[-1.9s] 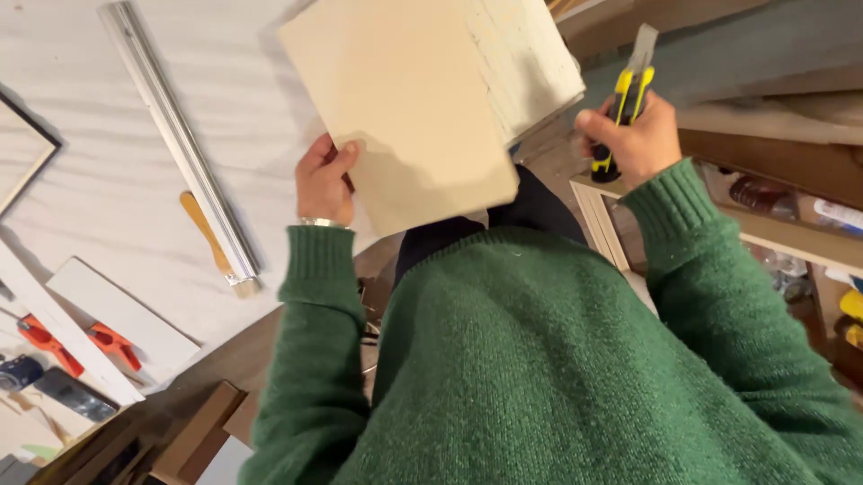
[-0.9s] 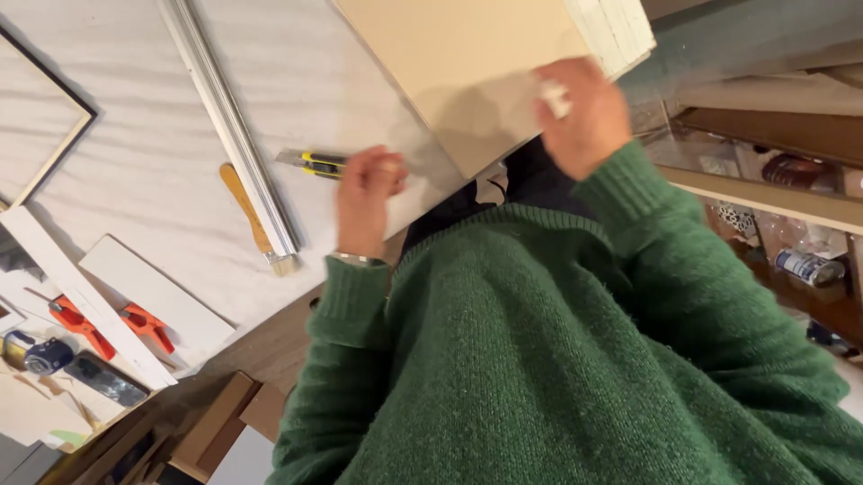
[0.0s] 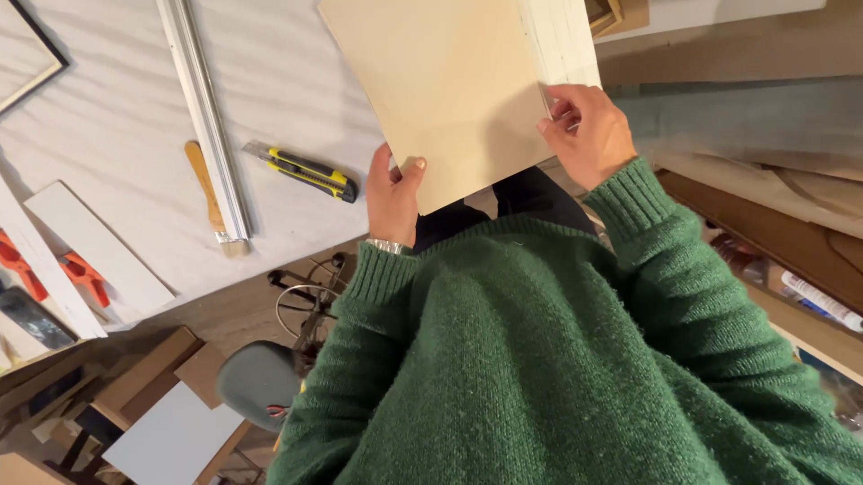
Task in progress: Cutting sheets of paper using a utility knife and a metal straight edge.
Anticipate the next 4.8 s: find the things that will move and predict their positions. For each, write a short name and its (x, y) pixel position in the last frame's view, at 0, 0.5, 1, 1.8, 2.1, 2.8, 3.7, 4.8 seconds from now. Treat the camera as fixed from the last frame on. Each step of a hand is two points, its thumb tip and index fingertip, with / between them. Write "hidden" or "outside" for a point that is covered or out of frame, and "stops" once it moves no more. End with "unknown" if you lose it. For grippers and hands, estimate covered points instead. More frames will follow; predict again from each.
cream paper sheets: (438, 88) (725, 167) (606, 252) (433, 256) (302, 136) (300, 97) (354, 99) (346, 171)
left hand: (420, 162)/(409, 145) (545, 224)/(576, 193) (502, 242)/(520, 228) (378, 258)/(395, 241) (262, 192)/(244, 165) (184, 91)/(138, 35) (297, 99)/(293, 75) (260, 93)/(282, 95)
right hand: (545, 125)/(555, 92) (695, 98)/(667, 79) (644, 247)/(622, 229) (498, 268)/(485, 254) (450, 216)/(446, 201) (447, 196)/(454, 178) (473, 159)/(470, 147) (510, 219)/(486, 196)

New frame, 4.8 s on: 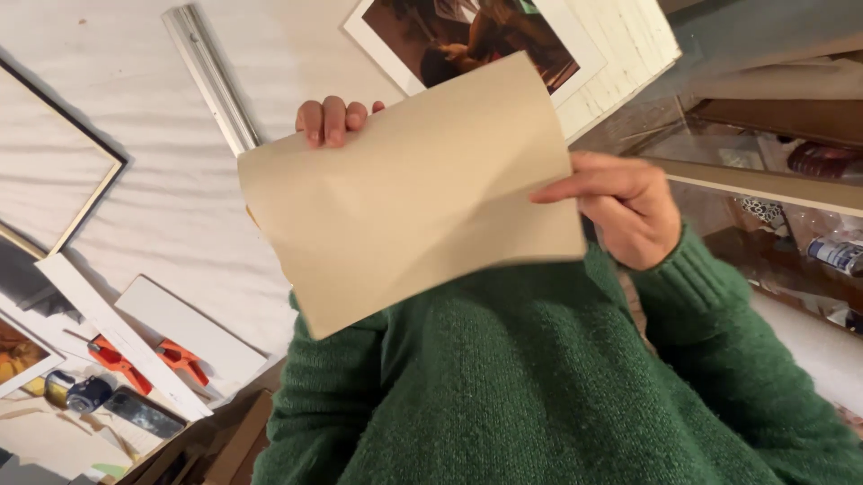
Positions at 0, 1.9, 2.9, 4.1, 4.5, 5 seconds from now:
cream paper sheets: (411, 195) (532, 168) (499, 161) (483, 92) (398, 97) (464, 80)
left hand: (308, 143)/(326, 139) (473, 201)/(474, 144) (435, 187)/(441, 173) (430, 127)/(429, 115) (386, 121)/(398, 111) (387, 101)/(376, 63)
right hand: (578, 198)/(548, 182) (591, 57)/(589, 40) (588, 116)/(580, 109) (590, 91)/(599, 81) outside/(770, 1) (610, 56)/(619, 52)

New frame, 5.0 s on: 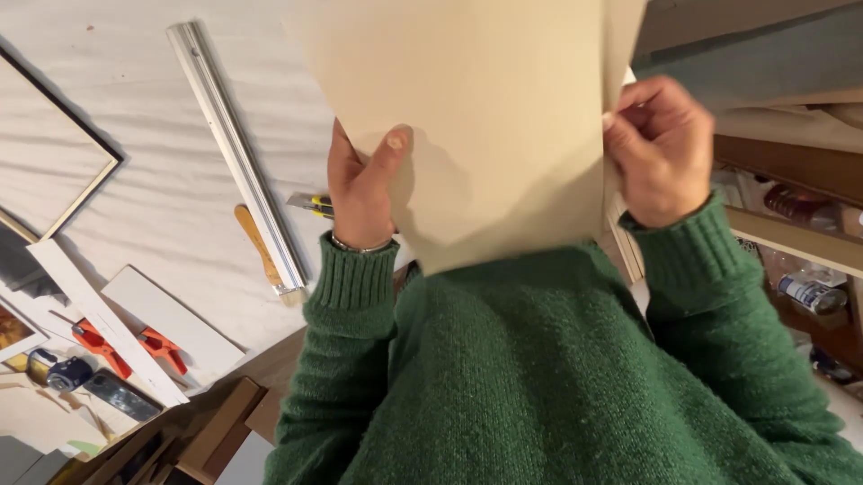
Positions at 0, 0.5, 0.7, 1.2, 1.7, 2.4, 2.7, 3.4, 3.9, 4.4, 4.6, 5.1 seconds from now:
cream paper sheets: (472, 121) (473, 151) (461, 151) (468, 222) (518, 151) (422, 104) (431, 123) (468, 132) (475, 90) (488, 86) (489, 85) (471, 60)
left hand: (398, 138)/(389, 99) (375, 136)/(361, 67) (354, 116)/(347, 44) (394, 186)/(385, 174) (418, 168)/(401, 192) (364, 129)/(345, 98) (313, 148)/(266, 96) (335, 113)/(322, 96) (366, 49)/(353, 28) (371, 56)/(357, 30) (370, 56)/(358, 29) (341, 14)/outside
right hand: (610, 110)/(618, 107) (567, 158)/(562, 148) (552, 154)/(542, 152) (568, 183)/(606, 169) (615, 120)/(636, 147) (626, 145)/(590, 105) (576, 168)/(573, 145) (588, 170)/(594, 138) (590, 160)/(592, 154) (605, 149)/(610, 144) (607, 150)/(612, 144) (598, 130)/(603, 117)

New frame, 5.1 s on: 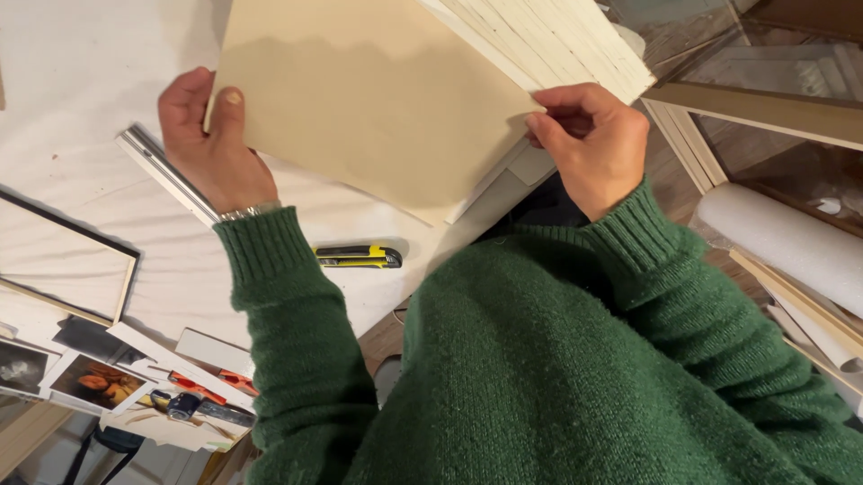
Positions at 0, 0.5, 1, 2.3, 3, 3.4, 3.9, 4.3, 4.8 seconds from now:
cream paper sheets: (371, 94) (364, 97) (365, 98) (366, 92) (388, 90) (389, 88) (384, 91) (386, 93) (393, 92)
left hand: (233, 96)/(207, 77) (227, 86)/(201, 64) (231, 85)/(207, 65) (398, 187)/(326, 169) (411, 183)/(342, 154) (384, 173)/(334, 154) (369, 175)/(336, 156) (371, 180)/(326, 154) (377, 179)/(332, 153)
right hand: (537, 117)/(542, 99) (524, 117)/(533, 99) (526, 120)/(535, 102) (526, 105)/(538, 79) (555, 100)/(558, 89) (551, 104)/(558, 89) (573, 111)/(575, 88) (555, 132)/(554, 113) (554, 133)/(548, 107)

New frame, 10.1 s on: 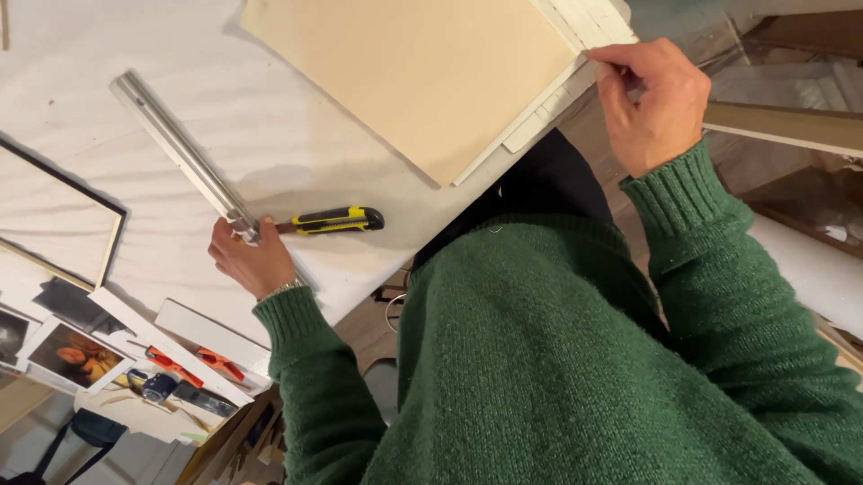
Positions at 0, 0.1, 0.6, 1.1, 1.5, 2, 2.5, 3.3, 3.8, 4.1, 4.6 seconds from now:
yellow and black utility knife: (332, 221) (332, 221) (332, 221) (332, 221) (332, 221) (332, 221) (362, 232) (535, 191) (670, 111) (648, 108) (666, 104)
metal straight edge: (209, 182) (207, 186) (141, 193) (232, 167) (384, 142) (434, 72) (481, 36) (505, 24) (483, 35) (482, 27) (486, 21)
left hand: (267, 222)/(224, 220) (260, 217)/(220, 216) (186, 210)/(173, 217) (271, 173)/(234, 141) (243, 83)/(221, 46) (348, 72)/(301, 28) (370, 251)/(345, 213) (514, 207)/(534, 176) outside outside outside
right hand: (610, 70)/(600, 59) (616, 70)/(606, 57) (597, 83)/(589, 76) (448, 223)/(439, 176) (539, 218)/(545, 230) (594, 185)/(574, 185) (597, 144)/(578, 153) (563, 176)/(518, 170) (603, 134)/(617, 121) (588, 136)/(604, 121) (597, 132)/(613, 121)

